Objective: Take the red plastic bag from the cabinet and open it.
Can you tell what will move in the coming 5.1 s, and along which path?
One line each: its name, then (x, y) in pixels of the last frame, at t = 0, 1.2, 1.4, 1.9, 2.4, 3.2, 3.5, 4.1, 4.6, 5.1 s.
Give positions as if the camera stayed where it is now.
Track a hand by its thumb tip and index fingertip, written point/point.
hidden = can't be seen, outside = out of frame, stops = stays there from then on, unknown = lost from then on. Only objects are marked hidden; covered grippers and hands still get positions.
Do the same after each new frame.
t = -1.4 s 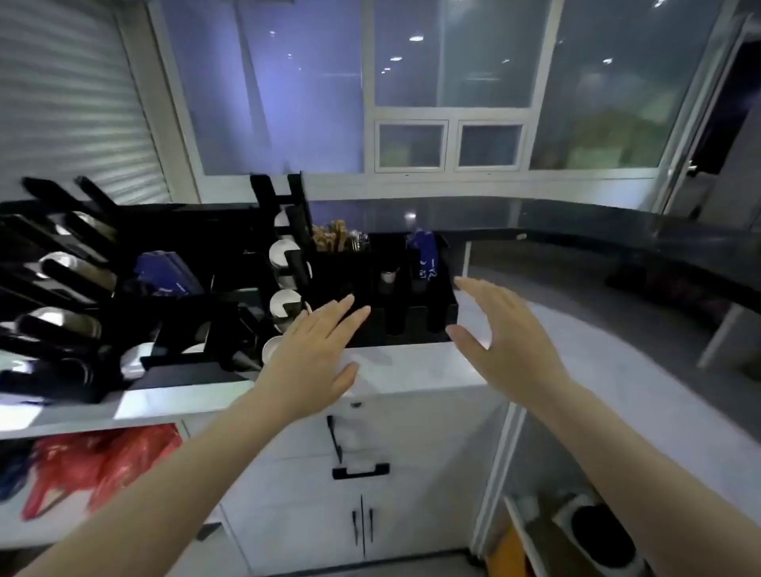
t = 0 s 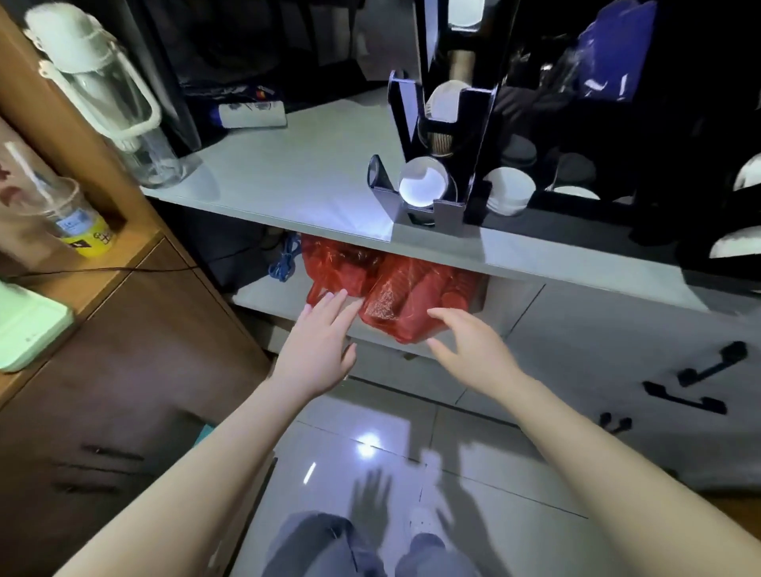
smaller red plastic bag: (337, 267) (337, 267) (334, 272) (322, 286) (307, 319) (419, 389) (710, 451) outside outside outside
larger red plastic bag: (419, 295) (419, 295) (412, 288) (415, 288) (398, 333) (520, 491) outside hidden hidden hidden
left hand: (353, 341)/(358, 295) (335, 265)/(346, 239) (353, 280)/(360, 267) (329, 306)/(342, 291) (330, 322)/(339, 314) (460, 407)/(477, 403) outside unknown
right hand: (429, 338)/(427, 308) (395, 262)/(398, 243) (396, 262)/(400, 240) (414, 271)/(428, 256) (391, 314)/(395, 312) (558, 475)/(566, 464) outside unknown

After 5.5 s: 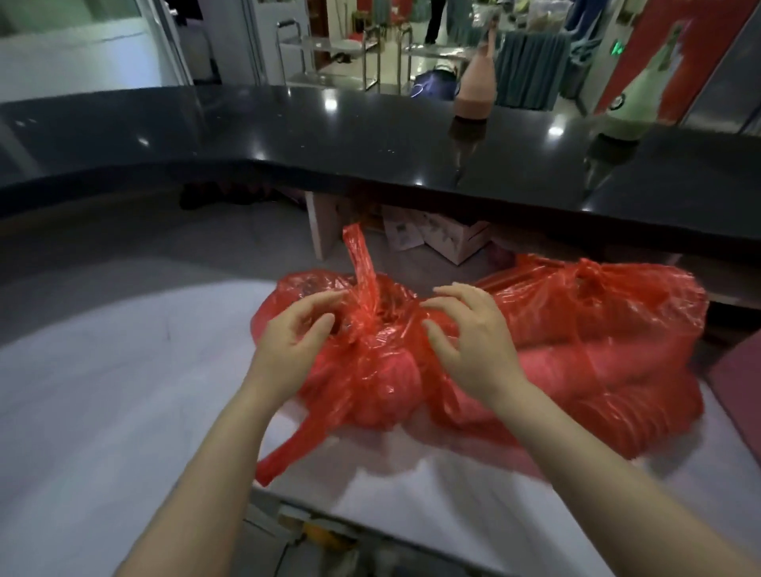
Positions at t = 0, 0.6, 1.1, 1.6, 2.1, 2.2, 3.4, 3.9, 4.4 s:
smaller red plastic bag: (347, 351) (344, 344) (326, 348) (332, 323) (305, 316) (309, 315) (334, 379) (297, 350) (292, 335)
left hand: (337, 315)/(345, 290) (261, 309)/(264, 312) (319, 313)/(324, 302) (247, 246)/(238, 221) (226, 223)/(221, 202) (206, 229)/(214, 212) (254, 368)/(225, 349) (199, 342)/(231, 285) (330, 337)/(358, 289)
right hand: (426, 320)/(424, 304) (446, 312)/(423, 300) (374, 313)/(359, 286) (471, 260)/(435, 243) (318, 249)/(331, 211) (362, 281)/(359, 256) (419, 422)/(396, 320) (331, 346)/(319, 274) (442, 342)/(439, 316)

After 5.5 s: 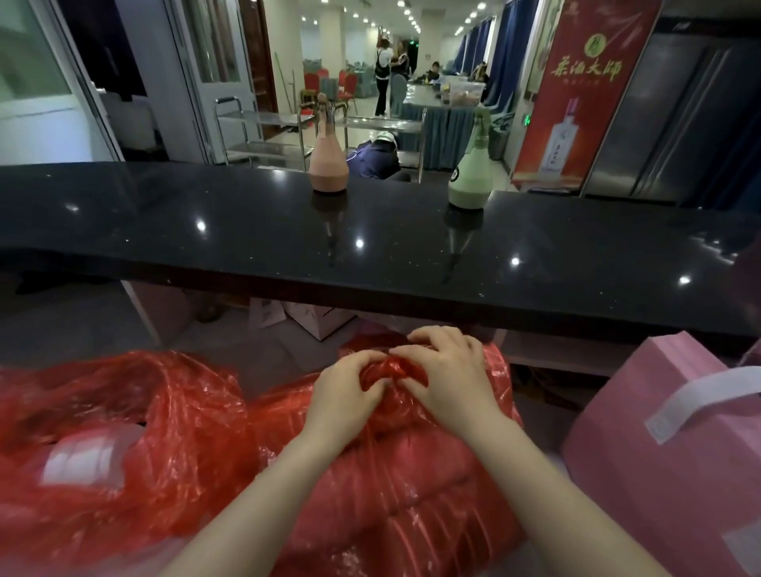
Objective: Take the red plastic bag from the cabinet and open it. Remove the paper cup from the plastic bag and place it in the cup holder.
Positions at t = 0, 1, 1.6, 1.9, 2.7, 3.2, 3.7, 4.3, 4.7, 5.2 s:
larger red plastic bag: (392, 464) (391, 457) (380, 472) (363, 485) (401, 546) (396, 529) (330, 463) (330, 468) (338, 461) (357, 460)
short stack of brown paper cups: hidden hidden hidden hidden hidden outside outside outside outside (249, 565)
left hand: (390, 378)/(393, 355) (272, 346)/(266, 337) (242, 388)/(213, 390) (198, 427)/(232, 385) (330, 522)/(370, 511) outside/(296, 441) (204, 522)/(257, 445) (311, 555)/outside (358, 568)/(333, 553) (281, 470)/(264, 457)
right hand: (399, 376)/(392, 350) (438, 375)/(435, 369) (378, 449)/(381, 404) (425, 481)/(442, 512) outside/(398, 566) outside/(495, 552) outside/(369, 494) outside outside (423, 547)/(443, 555)

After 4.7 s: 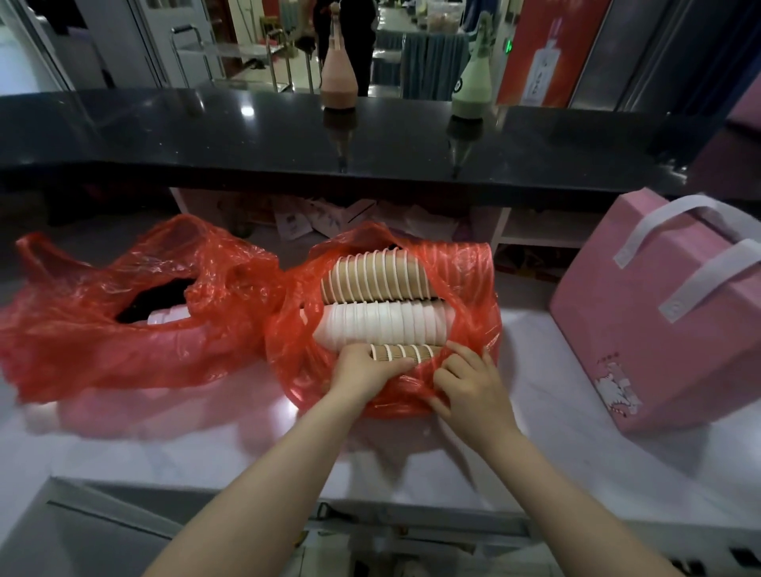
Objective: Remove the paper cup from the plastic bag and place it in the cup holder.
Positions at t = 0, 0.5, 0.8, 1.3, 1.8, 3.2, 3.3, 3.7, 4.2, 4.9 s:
larger red plastic bag: (383, 321) (397, 321) stops
short stack of brown paper cups: (402, 353) (382, 301) (364, 285) (330, 260) (302, 217) (300, 205) (297, 203) (252, 201) (82, 255) hidden
short stack of black paper cups: hidden hidden hidden hidden hidden (385, 242) (389, 237) (384, 227) (328, 252) outside
left hand: (418, 363)/(396, 364) (363, 296)/(350, 287) (331, 282)/(325, 266) (328, 291)/(282, 211) (319, 276)/(271, 224) (321, 265)/(290, 237) (319, 263)/(289, 232) (296, 261)/(267, 227) (192, 294)/(187, 261) unknown
right hand: (428, 399)/(444, 392) (460, 350)/(473, 359) (408, 325)/(441, 279) (383, 291)/(414, 229) (432, 276)/(423, 268) (400, 263)/(390, 243) (405, 258)/(400, 237) (387, 227)/(405, 198) (356, 220)/(398, 179) outside

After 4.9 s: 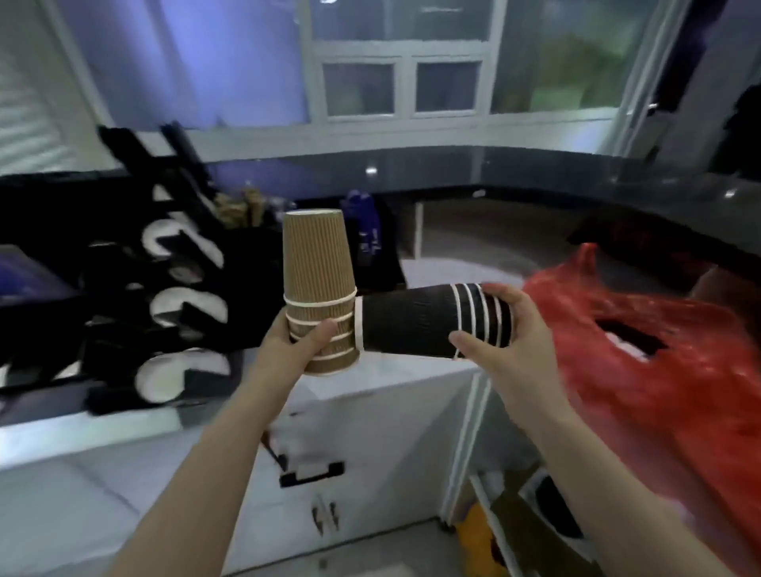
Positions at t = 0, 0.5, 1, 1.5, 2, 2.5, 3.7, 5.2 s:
short stack of brown paper cups: (320, 290) outside outside outside outside outside outside outside
short stack of black paper cups: (433, 321) outside outside outside outside outside outside outside
left hand: (330, 323)/(319, 301) outside outside outside outside outside outside outside
right hand: (450, 340)/(477, 291) outside outside outside outside outside outside outside

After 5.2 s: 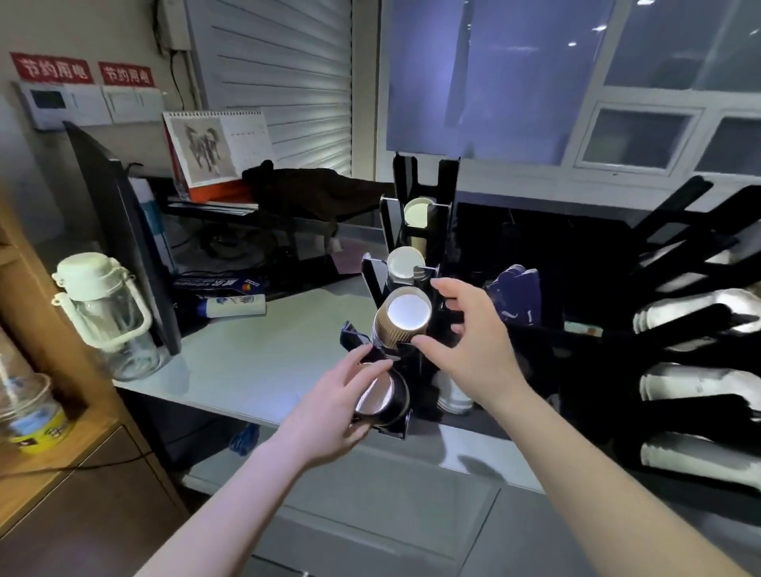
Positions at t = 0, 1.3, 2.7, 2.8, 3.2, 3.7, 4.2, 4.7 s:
left hand: (374, 412)/(392, 357) (316, 345)/(323, 303) outside outside unknown
right hand: (415, 338)/(426, 286) (381, 328)/(379, 304) outside unknown

